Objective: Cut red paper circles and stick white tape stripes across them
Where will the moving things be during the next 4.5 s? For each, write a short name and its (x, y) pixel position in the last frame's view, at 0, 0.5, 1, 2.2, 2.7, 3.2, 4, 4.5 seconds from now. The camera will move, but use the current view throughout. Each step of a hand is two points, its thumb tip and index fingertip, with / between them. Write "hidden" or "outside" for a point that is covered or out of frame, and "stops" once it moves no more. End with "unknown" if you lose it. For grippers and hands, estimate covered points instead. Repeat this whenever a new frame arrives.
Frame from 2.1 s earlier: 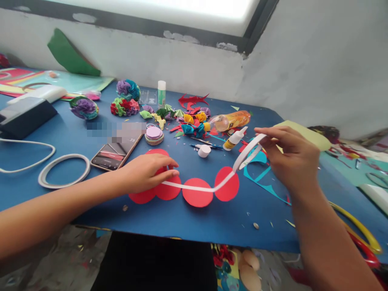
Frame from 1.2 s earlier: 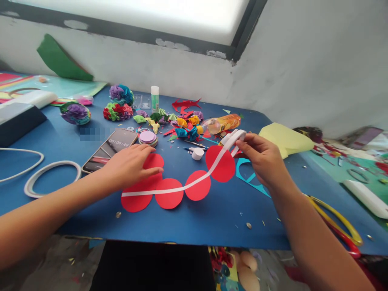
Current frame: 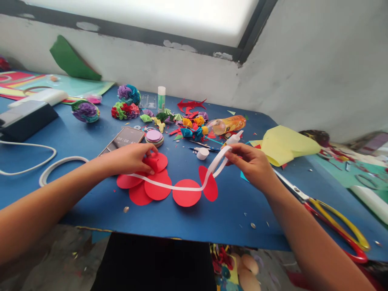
white tape roll: (221, 161) (220, 162) (215, 153) (235, 160) (209, 173) (220, 172) (224, 166) (227, 159)
taped chain of red paper circles: (172, 188) (173, 189) (176, 189) (165, 182) (144, 195) (146, 194) (146, 194) (152, 188)
red paper circle: (156, 162) (162, 148) (247, 239) (245, 213) (245, 213) (239, 209) (243, 208) (218, 192)
left hand: (153, 169)/(156, 156) (160, 149)/(155, 150) (226, 224)/(234, 211) (128, 170)/(151, 154) (202, 251)/(224, 241) (263, 268)/(240, 212) (245, 217)/(235, 198) (221, 201)/(216, 181)
right hand: (224, 153)/(223, 151) (225, 154)/(224, 151) (230, 155)/(228, 151) (249, 160)/(246, 158) (223, 177)/(221, 173) (233, 168)/(229, 165) (236, 160)/(230, 156) (242, 155)/(237, 152)

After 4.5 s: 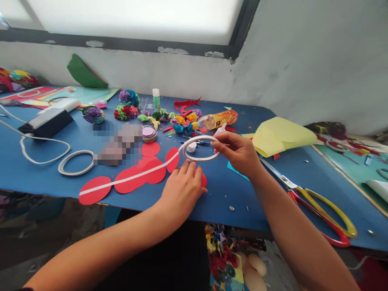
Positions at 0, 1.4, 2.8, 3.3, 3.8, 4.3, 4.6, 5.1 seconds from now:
white tape roll: (201, 148) (193, 158) (209, 166) (221, 162) (223, 164) stops
red paper circle: (201, 180) (212, 180) stops
left hand: (203, 187)/(199, 170) (220, 222)/(206, 186) (180, 190)/(190, 184) (183, 184)/(192, 181) stops
right hand: (211, 144)/(211, 142) (201, 154)/(202, 151) (208, 163)/(202, 163) (222, 159)/(217, 159) (220, 163)/(216, 164) stops

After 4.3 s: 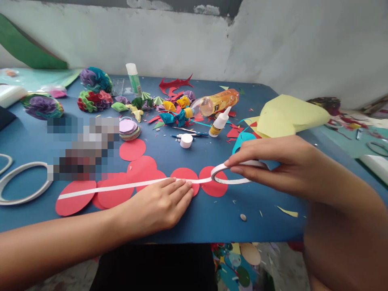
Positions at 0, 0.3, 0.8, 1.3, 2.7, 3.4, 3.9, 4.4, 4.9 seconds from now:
white tape roll: (238, 172) (237, 173) (236, 173) (236, 173) (230, 178) (231, 177) (224, 180) (210, 174) (215, 174)
left hand: (183, 198)/(195, 191) (182, 199)/(195, 192) (182, 198)/(194, 192) (186, 199)/(195, 192) (194, 208)/(203, 187) (195, 209)/(199, 195) (198, 211)/(206, 192) (197, 211)/(204, 193) (196, 212)/(204, 194)
right hand: (233, 169)/(225, 171) (235, 171)/(228, 173) (232, 172)/(224, 173) (231, 172)/(221, 173) (217, 179)/(212, 182) (214, 180)/(209, 182) (210, 183)/(208, 186) (203, 178)/(206, 183) (208, 181)/(204, 186)

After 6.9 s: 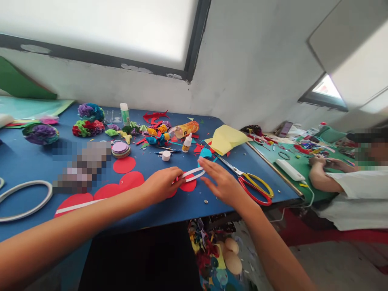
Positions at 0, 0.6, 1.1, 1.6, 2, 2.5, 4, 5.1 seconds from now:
red and yellow handled scissors: (246, 179) (243, 176) (257, 203) (233, 224) (228, 218) (225, 215) (227, 219) (225, 215)
left hand: (186, 179)/(182, 182) (187, 172)/(184, 179) (192, 175)/(190, 177) (192, 171)/(191, 172) (191, 172)/(191, 174) (191, 173)/(193, 169) (190, 170)/(192, 163) (190, 171)/(192, 163)
right hand: (207, 176)/(199, 161) (245, 182)/(246, 179) (256, 213)/(261, 202) (238, 242)/(242, 223) (232, 235)/(237, 216) (227, 230)/(231, 213) (232, 235)/(237, 217) (228, 227)/(232, 215)

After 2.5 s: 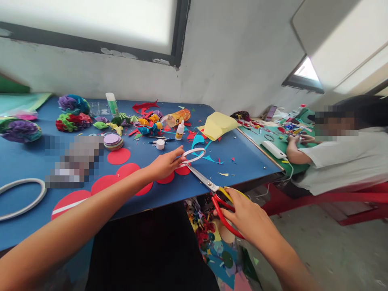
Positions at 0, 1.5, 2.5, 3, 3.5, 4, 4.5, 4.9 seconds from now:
white tape roll: (193, 155) (192, 154) (192, 155) (192, 152) (193, 152) (193, 152) (192, 151) (187, 148)

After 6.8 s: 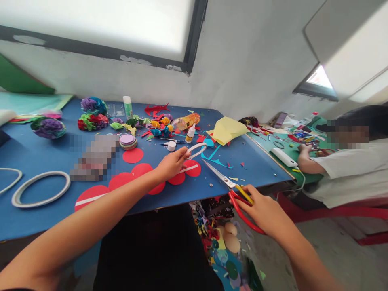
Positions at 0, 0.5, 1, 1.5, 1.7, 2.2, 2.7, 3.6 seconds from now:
white tape roll: (195, 150) (195, 145) (165, 134) (118, 153) (119, 159) (136, 148) (169, 130) (171, 139)
taped chain of red paper circles: (153, 190) (153, 190) (153, 190) (153, 190) (153, 190) (150, 184) (150, 182) (180, 173)
red paper circle: (192, 168) (192, 168) (192, 168) (192, 168) (192, 168) (192, 172) (193, 172) (213, 161)
red and yellow handled scissors: (233, 188) (222, 164) (229, 168) stops
left hand: (191, 153)/(188, 158) (187, 141)/(185, 151) (150, 133)/(155, 133) (110, 178)/(111, 173) (111, 191)/(111, 183) (106, 197)/(109, 197) (142, 183)/(146, 185) unknown
right hand: (236, 196)/(240, 193) (224, 165)/(225, 160) (181, 136)/(179, 131) (131, 161)/(138, 157) (129, 169)/(136, 166) (148, 155)/(152, 153) (178, 139)/(181, 137) (180, 145)/(181, 145)

